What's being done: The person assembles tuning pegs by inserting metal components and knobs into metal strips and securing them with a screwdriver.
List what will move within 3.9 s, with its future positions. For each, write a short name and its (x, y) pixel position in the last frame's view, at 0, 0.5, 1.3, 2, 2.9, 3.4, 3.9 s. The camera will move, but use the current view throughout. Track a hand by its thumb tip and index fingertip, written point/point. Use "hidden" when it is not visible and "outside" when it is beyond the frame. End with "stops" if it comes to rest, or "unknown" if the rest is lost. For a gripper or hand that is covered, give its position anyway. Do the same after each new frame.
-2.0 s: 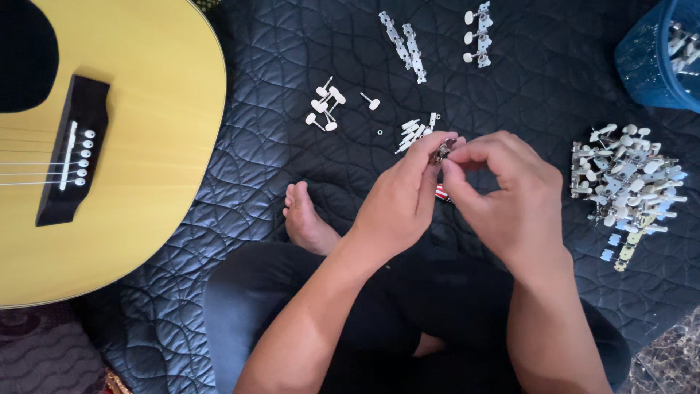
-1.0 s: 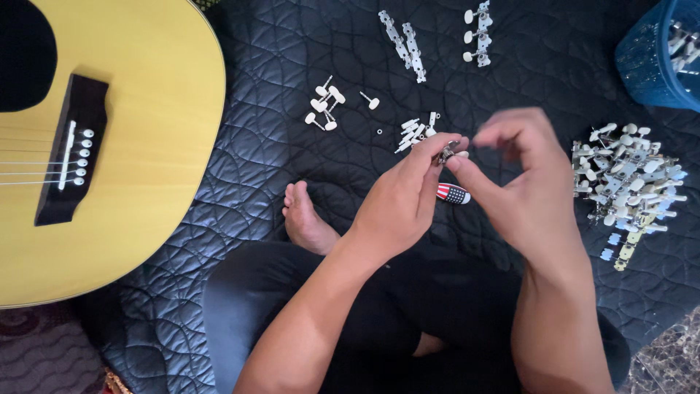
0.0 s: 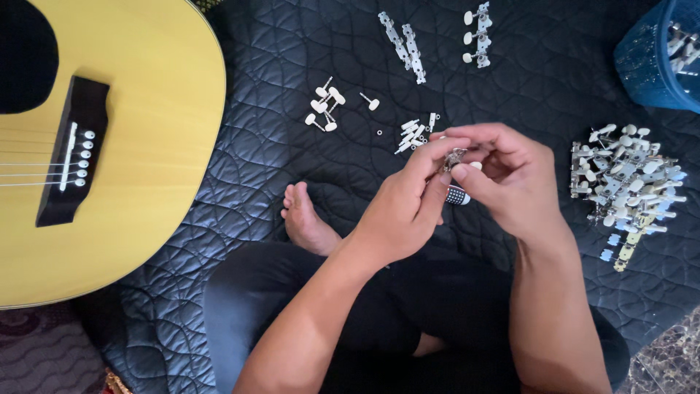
metal tuning peg strip with white knobs: (455, 160) (456, 162) (423, 142) (409, 134) stops
left hand: (446, 177)/(466, 142) (445, 177)/(461, 143) (414, 159)/(426, 128) (401, 148)/(411, 114) stops
right hand: (452, 167)/(451, 136) (448, 177)/(450, 135) (423, 200)/(424, 204) (409, 202)/(410, 209) (428, 155)/(429, 152) (436, 163)/(435, 160) (437, 157)/(434, 155)

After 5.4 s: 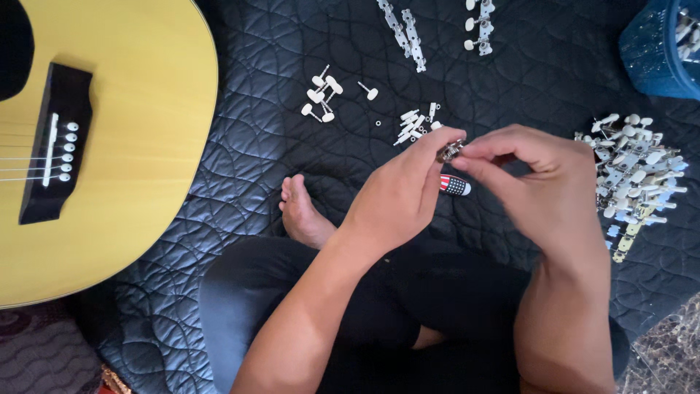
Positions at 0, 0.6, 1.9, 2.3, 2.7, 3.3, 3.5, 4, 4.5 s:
metal tuning peg strip with white knobs: (451, 151) (463, 164) (453, 149) (453, 150) (456, 151) (452, 146) stops
small metal screw: (458, 153) (469, 164) (459, 150) (459, 150) hidden hidden hidden hidden hidden
left hand: (434, 169)/(458, 133) (447, 178)/(469, 148) (438, 167)/(461, 134) (439, 167)/(462, 137) (443, 169)/(466, 134) (445, 165)/(462, 135) (446, 163)/(462, 135) (444, 162)/(461, 135) (444, 162)/(462, 126)
right hand: (453, 161)/(461, 157) (468, 176)/(473, 166) (454, 158)/(464, 152) (455, 157)/(466, 149) (456, 161)/(473, 131) (449, 156)/(443, 126) (451, 161)/(446, 123) (451, 156)/(441, 125) (450, 157)/(447, 114)

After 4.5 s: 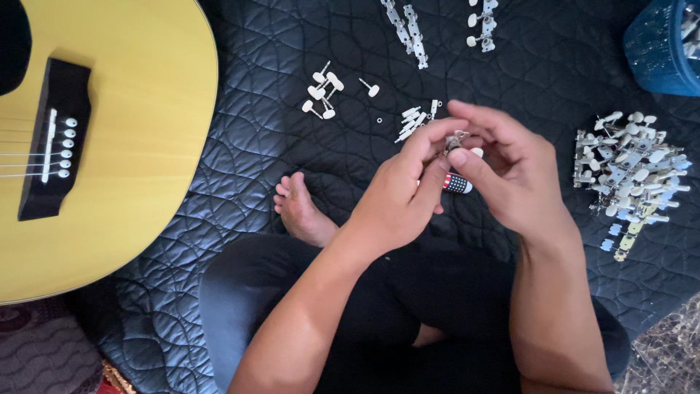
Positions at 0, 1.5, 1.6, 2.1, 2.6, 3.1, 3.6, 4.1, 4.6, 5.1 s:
metal tuning peg strip with white knobs: (455, 142) (450, 138) (449, 137) (447, 137) (447, 137) (440, 139) (431, 145) (421, 131) (420, 127) (428, 129)
left hand: (447, 160)/(465, 123) (440, 155)/(455, 121) (440, 155)/(456, 120) (436, 156)/(454, 119) (435, 156)/(455, 121) (428, 157)/(446, 127) (423, 159)/(437, 133) (411, 147)/(419, 118) (410, 144)/(421, 113) (421, 146)/(432, 114)
right hand: (453, 155)/(450, 111) (449, 151)/(466, 140) (451, 144)/(461, 141) (459, 140)/(461, 140) (464, 137)/(455, 146) (451, 145)/(442, 156) (450, 148)/(445, 149) (444, 143)/(443, 140) (430, 143)/(436, 141) (451, 136)/(457, 139)

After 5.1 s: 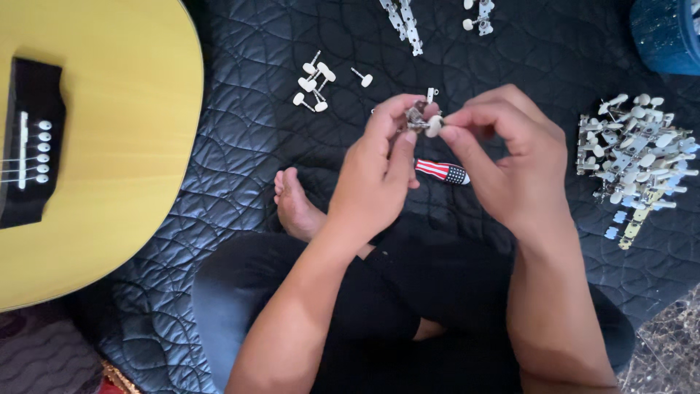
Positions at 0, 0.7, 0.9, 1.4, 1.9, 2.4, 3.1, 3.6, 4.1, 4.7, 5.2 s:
metal tuning peg strip with white knobs: (418, 118) (437, 131) (444, 136) (449, 136) (449, 141) (446, 136) (419, 116) (400, 110) (403, 110) (406, 113) (413, 119)
American flag screwdriver: (435, 170) (435, 170) (435, 170) (435, 170) (435, 170) (435, 170) (430, 168) (496, 146) (456, 171) (455, 172) (466, 181)
small metal screw: (442, 123) (441, 136) (449, 139) hidden hidden hidden hidden hidden hidden hidden hidden
left hand: (411, 136)/(422, 103) (422, 150)/(442, 113) (427, 154)/(449, 116) (431, 156)/(454, 119) (439, 160)/(459, 123) (434, 158)/(454, 123) (410, 135)/(422, 102) (394, 128)/(404, 94) (396, 128)/(404, 96) (398, 132)/(408, 98) (402, 138)/(417, 102)
right hand: (442, 126)/(448, 128) (444, 138)/(446, 143) (449, 143)/(455, 153) (450, 146)/(469, 129) (448, 150)/(445, 114) (444, 147)/(443, 112) (437, 181)/(443, 163) (496, 176)/(525, 139) (470, 187)/(473, 160) (472, 187)/(479, 158) (471, 219)/(479, 179)

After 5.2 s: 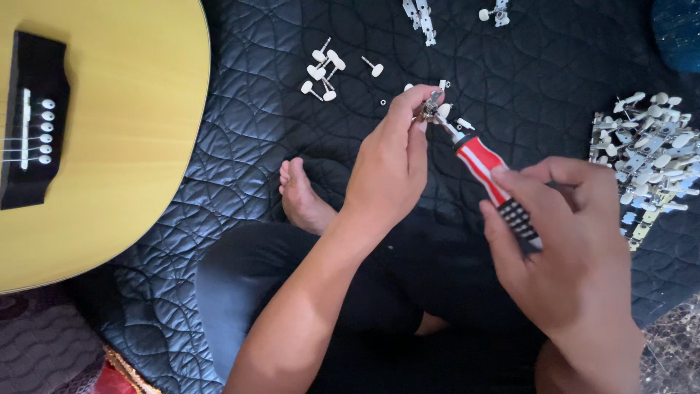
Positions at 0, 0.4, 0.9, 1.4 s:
American flag screwdriver: (489, 172) (493, 176) (505, 157) (492, 167)
right hand: (486, 213)/(497, 171) (485, 209)/(528, 165) (499, 180)/(537, 150) (485, 181)/(507, 156)

